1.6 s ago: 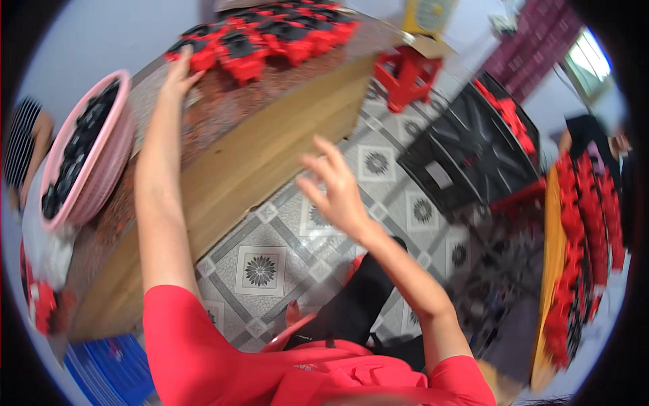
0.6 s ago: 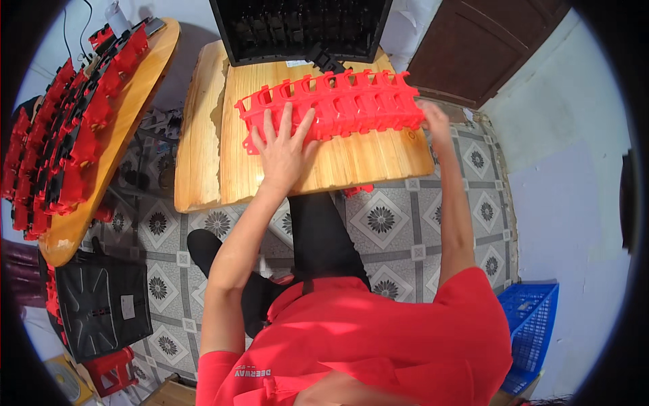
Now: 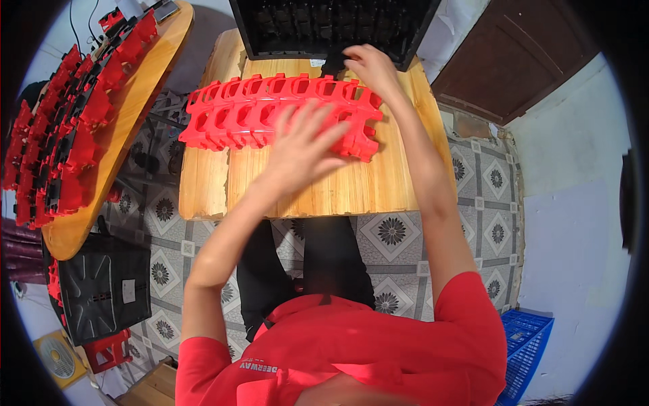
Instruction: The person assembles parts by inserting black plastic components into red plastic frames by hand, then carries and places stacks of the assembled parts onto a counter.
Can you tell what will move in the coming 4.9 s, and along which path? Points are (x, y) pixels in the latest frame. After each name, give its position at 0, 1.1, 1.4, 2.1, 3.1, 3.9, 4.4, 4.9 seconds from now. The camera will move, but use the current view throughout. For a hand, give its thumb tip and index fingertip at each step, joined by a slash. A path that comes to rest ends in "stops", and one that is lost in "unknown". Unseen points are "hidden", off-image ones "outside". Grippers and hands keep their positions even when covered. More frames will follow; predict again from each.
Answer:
row of nested red plastic frames: (279, 114) (268, 112) (259, 107) (259, 107) (259, 107) (341, 125) stops
red plastic frame: hidden (378, 114) (340, 154) (307, 186) (250, 188) (191, 142) (201, 87) (213, 87)
black plastic insert: (336, 64) (401, 120) (401, 120) (317, 192) (252, 185) (191, 131) (204, 74) (211, 72)
pile of black plastic inserts: (330, 25) (330, 25) (330, 25) (330, 25) (330, 25) (330, 25) (330, 25) (345, 2)
left hand: (337, 161)/(341, 120) (346, 143)/(339, 98) (355, 172)/(303, 124) (304, 196)/(291, 151) (266, 167)/(239, 144) (176, 123)/(168, 128) (236, 54)/(194, 72) outside
right hand: (347, 64)/(348, 54) (387, 149)/(391, 141) (375, 195)/(379, 182) (340, 213)/(337, 192) (292, 210)/(296, 136) (292, 155)/(278, 116) (358, 34)/(373, 12) outside

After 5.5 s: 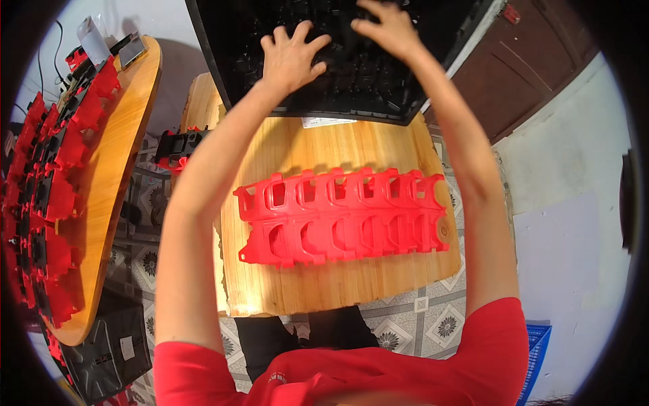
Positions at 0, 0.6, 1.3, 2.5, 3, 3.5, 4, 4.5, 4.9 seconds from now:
red plastic frame: hidden hidden hidden (295, 289) (280, 300) (259, 309) (242, 330) (236, 332) (210, 316)
black plastic insert: hidden hidden hidden (381, 202) (295, 337) (277, 329) (259, 335) (252, 335) (225, 316)
pile of black plastic inserts: (340, 56) (343, 83) (361, 141) (317, 167) stops
left hand: (318, 57)/(324, 32) (334, 105)/(309, 55) (334, 150)/(300, 120) (254, 293)/(274, 248) (254, 296)/(272, 258) (265, 315)/(245, 262) (248, 319)/(222, 268) (249, 324)/(214, 280) (218, 312)/(181, 274)
right hand: (355, 30)/(364, 3) (358, 80)/(385, 76) (420, 158)/(419, 141) (384, 185)/(386, 170) (323, 327)/(315, 325) (297, 337)/(292, 336) (276, 339)/(270, 336) (268, 355)/(262, 282) (260, 341)/(254, 298)

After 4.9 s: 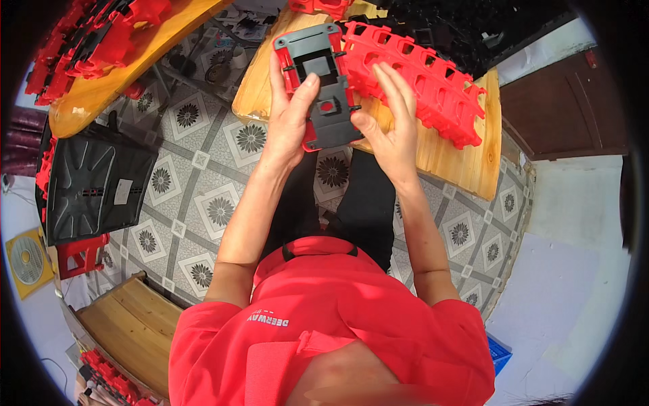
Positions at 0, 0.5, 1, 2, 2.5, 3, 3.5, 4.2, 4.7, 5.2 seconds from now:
red plastic frame: (296, 91) (304, 95) (286, 86) (308, 20) stops
black plastic insert: (318, 89) (330, 93) (301, 79) (310, 6) stops
red plastic frame: hidden hidden hidden (472, 101) (401, 109) (387, 128) (407, 137) (371, 140) (349, 143) (330, 137)
black plastic insert: hidden hidden hidden hidden hidden (486, 134) (472, 145) (400, 133) (368, 125) (342, 126)
left hand: (319, 79)/(284, 54) (323, 85)/(292, 58) (294, 67)/(271, 52) (463, 129)/(437, 64) (365, 96)/(358, 81) (337, 100)/(357, 97) (359, 103)/(368, 92) (351, 116)/(342, 91) (350, 123)/(323, 84) (321, 110)/(312, 89)
right hand: (345, 120)/(365, 77) (335, 126)/(339, 103) (334, 129)/(356, 87) (470, 155)/(475, 147) (435, 44)/(432, 20) (471, 150)/(482, 146) (474, 137)/(469, 123) (401, 165)/(423, 161) (376, 153)/(399, 155) (382, 155)/(407, 120)

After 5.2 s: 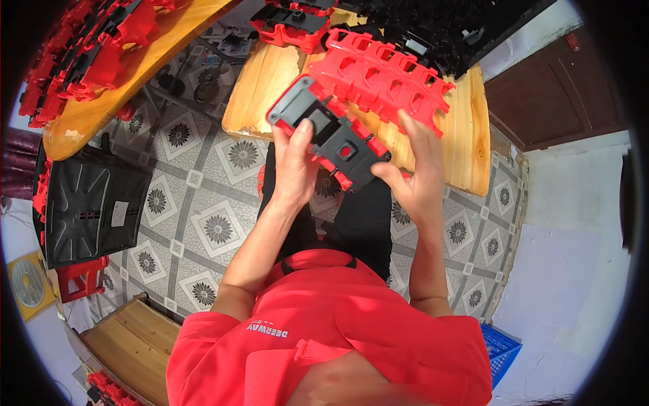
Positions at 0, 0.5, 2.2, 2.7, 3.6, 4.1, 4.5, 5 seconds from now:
red plastic frame: (319, 145) (261, 80) (287, 58) stops
black plastic insert: (331, 134) (262, 62) (289, 42) stops
red plastic frame: hidden hidden (396, 144) (396, 153) (406, 145) (387, 147) (362, 144) (254, 122)
black plastic insert: hidden hidden hidden (497, 118) (486, 153) (413, 129) (382, 131) (258, 110)
left hand: (309, 120)/(300, 101) (245, 53)/(241, 64) (390, 154)/(370, 118) (381, 164)/(365, 125) (378, 146)/(371, 106) (384, 151)/(362, 97) (370, 142)/(323, 91) (241, 107)/(234, 99)
right hand: (372, 160)/(394, 123) (402, 113)/(445, 100) (445, 72)/(447, 64) (503, 142)/(508, 138) (495, 155)/(503, 142) (418, 163)/(438, 161) (394, 168)/(424, 144) (326, 67)/(332, 48)

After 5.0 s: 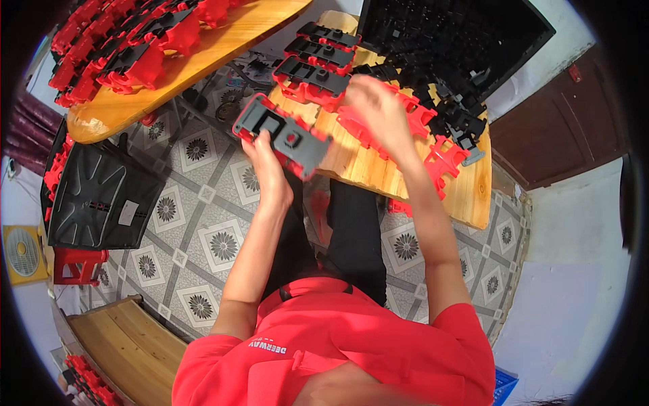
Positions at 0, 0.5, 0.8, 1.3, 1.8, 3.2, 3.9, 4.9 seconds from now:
red plastic frame: (320, 62) (315, 70) (316, 67) (185, 177) outside hidden hidden hidden
black plastic insert: (319, 52) (319, 60) (319, 56) (179, 163) outside hidden hidden hidden
red plastic frame: (309, 90) (308, 97) (308, 97) (217, 185) outside outside stops
black plastic insert: (311, 75) (312, 86) (314, 87) (212, 180) outside outside stops
red plastic frame: (276, 145) (276, 121) (279, 121) (196, 238) outside outside stops
black plastic insert: (282, 135) (280, 110) (284, 111) (180, 234) outside outside stops
left hand: (265, 131)/(258, 122) (299, 112)/(247, 117) (308, 116)/(251, 115) (207, 243)/(157, 229) outside outside outside (291, 144)/(278, 118)
right hand: (345, 102)/(351, 86) (337, 68)/(345, 55) (327, 72)/(334, 51) (229, 146)/(231, 115) outside/(114, 398) outside/(105, 405) (148, 405)/(136, 402) (353, 60)/(353, 27)

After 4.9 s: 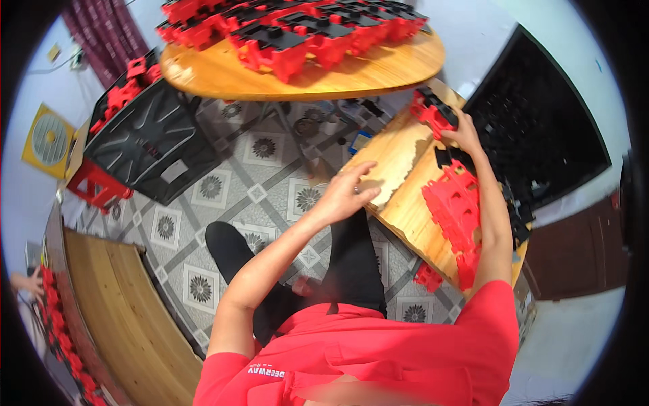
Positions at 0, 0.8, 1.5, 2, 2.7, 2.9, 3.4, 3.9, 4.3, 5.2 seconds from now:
red plastic frame: (431, 118) (74, 277) hidden hidden hidden hidden hidden hidden hidden hidden
black plastic insert: (439, 107) (62, 265) hidden hidden hidden hidden hidden hidden hidden hidden
red plastic frame: (467, 269) (467, 269) (467, 269) (467, 269) (514, 264) (510, 272) (476, 266) (476, 278) (472, 275) (414, 250)
black plastic insert: hidden hidden hidden hidden (522, 244) (516, 249) (502, 258) (509, 266) (486, 255) (421, 238)
left hand: (379, 192)/(375, 163) (239, 256)/(226, 241) (225, 260)/(219, 252) (293, 226)/(293, 207) (464, 285)/(454, 233) (450, 283)/(447, 240) (416, 261)/(418, 232) (415, 271)/(419, 234) (410, 270)/(416, 228) (397, 258)/(384, 199)
right hand: (443, 134)/(454, 103) (93, 264)/(74, 234) (99, 277)/(85, 260) (375, 248)/(376, 237) (475, 297)/(481, 286) (511, 214)/(521, 212) (508, 254)/(518, 254) (500, 266)/(517, 262) (503, 283)/(510, 273) (419, 261)/(433, 267)

